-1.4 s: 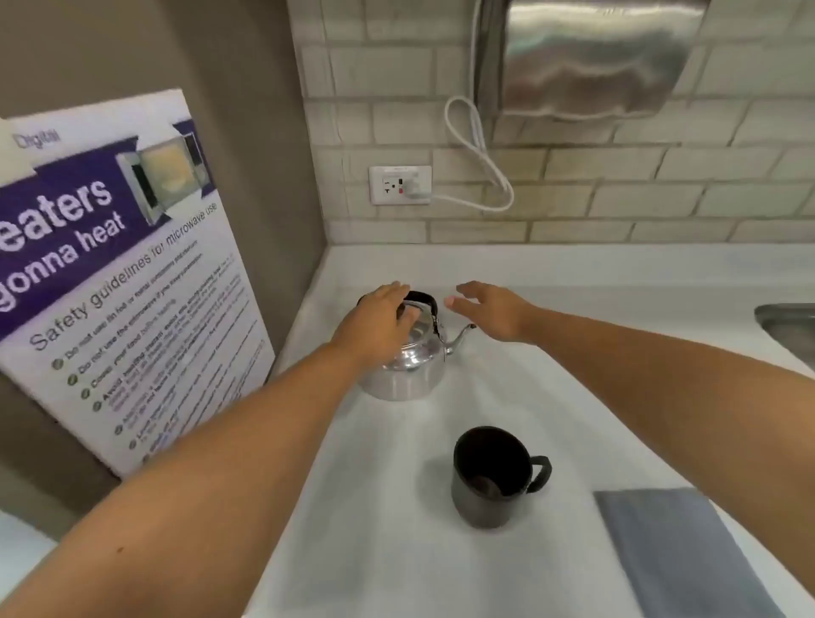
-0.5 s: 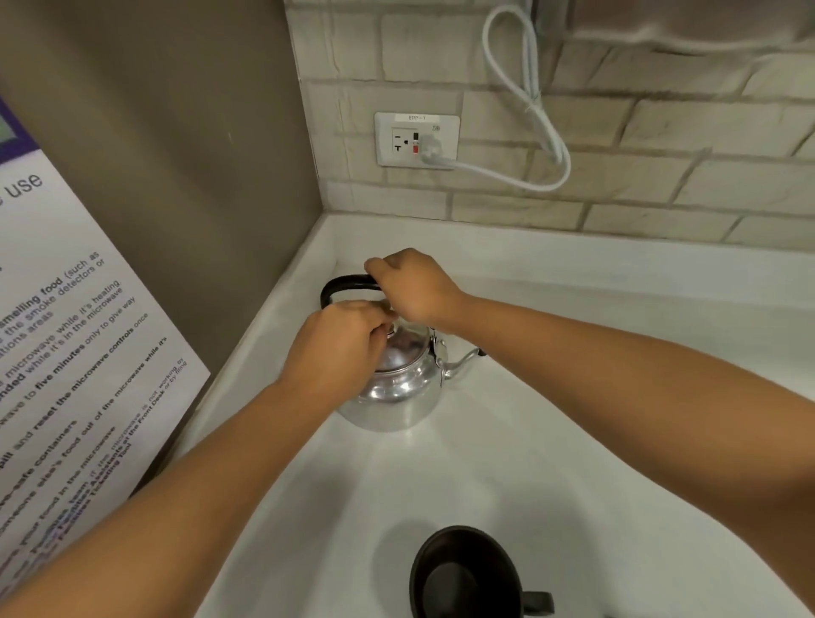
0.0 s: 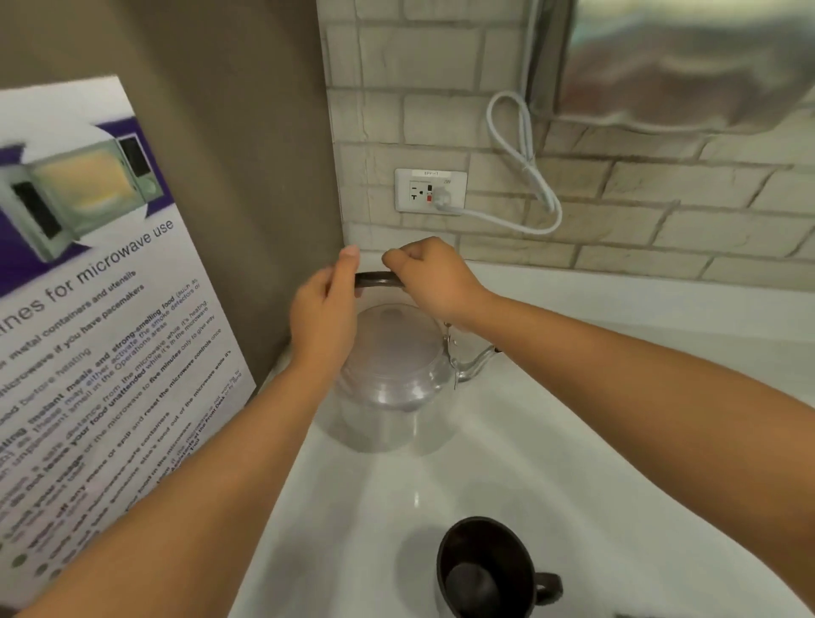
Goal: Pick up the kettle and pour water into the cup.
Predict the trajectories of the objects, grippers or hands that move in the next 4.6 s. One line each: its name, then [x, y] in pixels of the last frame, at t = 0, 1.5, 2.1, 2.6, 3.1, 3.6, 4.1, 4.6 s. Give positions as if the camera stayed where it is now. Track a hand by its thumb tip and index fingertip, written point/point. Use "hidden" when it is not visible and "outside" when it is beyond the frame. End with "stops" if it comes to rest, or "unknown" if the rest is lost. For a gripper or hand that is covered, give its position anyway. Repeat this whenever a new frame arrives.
silver kettle with black handle: [392, 370] [335, 558] [351, 534] [324, 518] [312, 515] [334, 540] [357, 554] [370, 452]
left hand: [351, 248]/[363, 288] [361, 374]/[315, 441] [438, 366]/[381, 413] [448, 353]/[385, 392] [463, 336]/[398, 383] [422, 357]/[365, 406] [384, 367]/[342, 430] [339, 289]/[305, 328]
right hand: [387, 252]/[415, 277] [570, 512]/[581, 572] [567, 511]/[584, 576] [566, 512]/[582, 571] [567, 512]/[580, 571] [565, 511]/[578, 570] [563, 509]/[569, 566] [554, 409]/[560, 452]

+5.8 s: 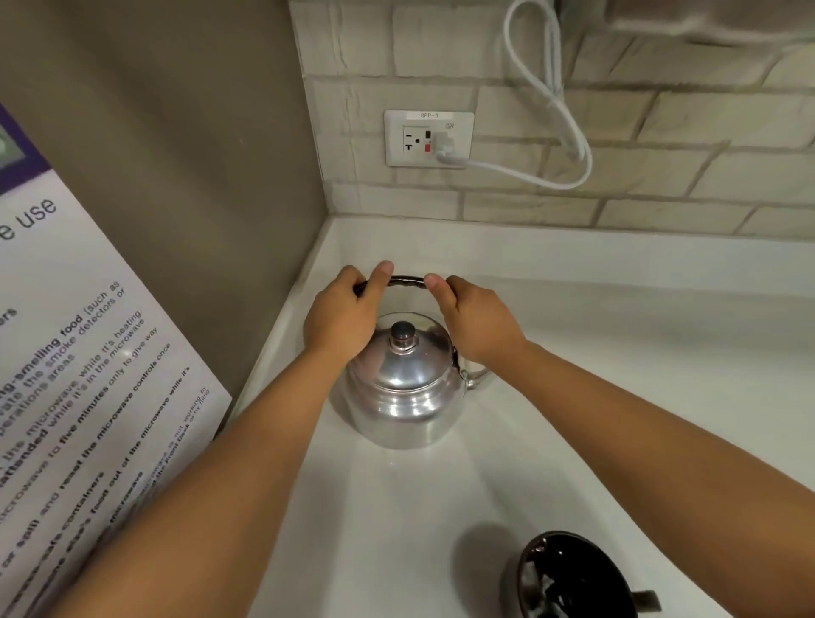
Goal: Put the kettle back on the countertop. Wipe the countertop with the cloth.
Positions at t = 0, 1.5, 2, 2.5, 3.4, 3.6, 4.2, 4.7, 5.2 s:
gray cloth: outside outside [764, 544] [639, 472] outside outside [435, 577] outside outside
left hand: [385, 261]/[365, 299] [469, 586]/[439, 516] [467, 598]/[432, 518] [470, 596]/[440, 522] outside/[350, 580] outside/[346, 577] [473, 581]/[464, 504] outside/[408, 587] outside
right hand: [431, 274]/[445, 312] outside [685, 500]/[689, 452] [575, 469]/[556, 420] outside outside/[354, 573] outside/[670, 614] outside/[666, 617] outside/[660, 607]

